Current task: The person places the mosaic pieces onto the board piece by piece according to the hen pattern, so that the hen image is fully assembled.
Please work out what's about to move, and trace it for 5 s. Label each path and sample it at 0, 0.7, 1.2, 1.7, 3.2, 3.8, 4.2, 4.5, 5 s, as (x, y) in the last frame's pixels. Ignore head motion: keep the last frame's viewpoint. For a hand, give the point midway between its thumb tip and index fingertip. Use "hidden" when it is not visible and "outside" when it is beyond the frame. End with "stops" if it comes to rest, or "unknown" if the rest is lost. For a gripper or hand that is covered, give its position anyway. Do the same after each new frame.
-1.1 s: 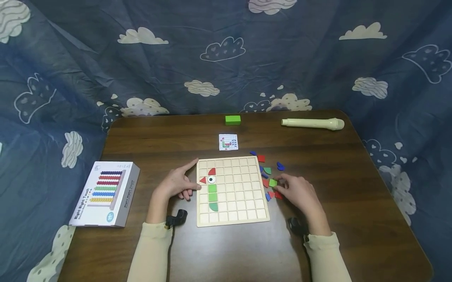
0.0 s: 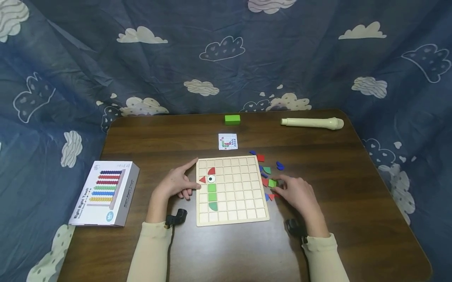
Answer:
light green square tile: (273, 183) (225, 203) (222, 205) stops
green quarter-circle tile: (267, 170) (267, 170) (267, 170) (267, 170) (270, 170) (234, 203) stops
right hand: (279, 184) (232, 202) (228, 205) (252, 186) (273, 170) (237, 203) stops

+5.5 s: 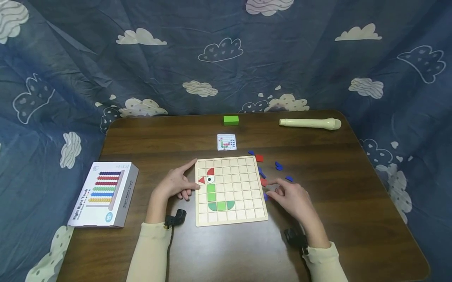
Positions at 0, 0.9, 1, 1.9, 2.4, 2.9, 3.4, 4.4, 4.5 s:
red triangle tile: (270, 196) (271, 194) (270, 194) (221, 217) stops
red quarter-circle tile: (263, 183) (263, 183) (263, 183) (263, 183) (263, 183) (263, 183) (252, 185) (230, 191) (222, 194)
right hand: (273, 189) (276, 194) (276, 193) (228, 215) (228, 216) (228, 215) (266, 179) (238, 190) (230, 194)

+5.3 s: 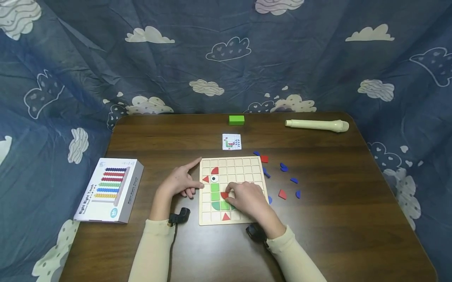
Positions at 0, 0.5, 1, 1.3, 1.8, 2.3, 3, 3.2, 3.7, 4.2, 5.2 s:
red square tile: (265, 159) (265, 159) (265, 159) (265, 159) (265, 159) (234, 195) stops
red quarter-circle tile: (282, 194) (282, 194) (282, 194) (282, 194) (282, 194) (282, 194) (282, 194) (282, 194) (282, 194) (284, 194) (273, 192)
right hand: (232, 195) (231, 194) (256, 171) (273, 158) (272, 162) (242, 194) (241, 194) (241, 193) (288, 191) (289, 194) (277, 193)

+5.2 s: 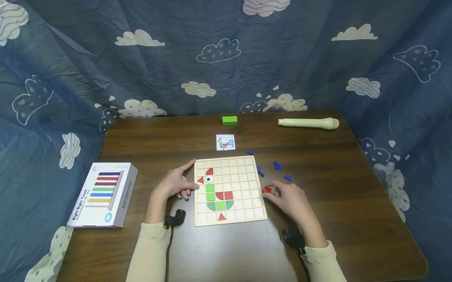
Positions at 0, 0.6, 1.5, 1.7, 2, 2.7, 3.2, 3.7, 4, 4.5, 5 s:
red quarter-circle tile: (267, 190) (238, 194) stops
blue semicircle tile: (265, 198) (265, 198) (265, 198) (265, 198) (265, 199) (251, 186) (236, 185) stops
right hand: (271, 191) (241, 194) (271, 183) (273, 192) (270, 197) (258, 186) (242, 185) (242, 183) (244, 183) (261, 150) (259, 152)

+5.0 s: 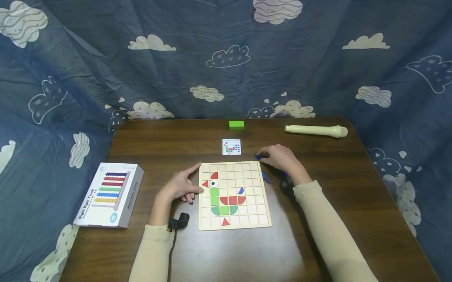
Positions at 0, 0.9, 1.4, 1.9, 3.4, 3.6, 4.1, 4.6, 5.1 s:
blue semicircle tile: (258, 157) (253, 178) (251, 180) stops
right hand: (265, 158) (258, 178) (256, 181) (255, 181) (275, 181) stops

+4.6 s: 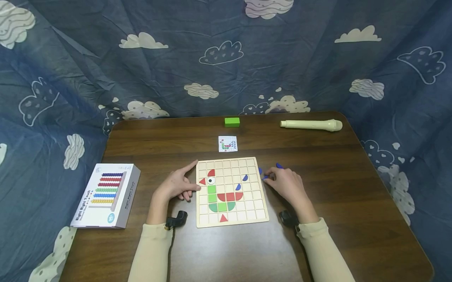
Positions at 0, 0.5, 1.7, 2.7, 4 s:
blue semicircle tile: (266, 177) (266, 177) (247, 186) stops
blue semicircle tile: (261, 171) (261, 171) (261, 171) (267, 175) (248, 195)
right hand: (271, 177) (270, 177) (256, 182) (272, 176) (254, 194)

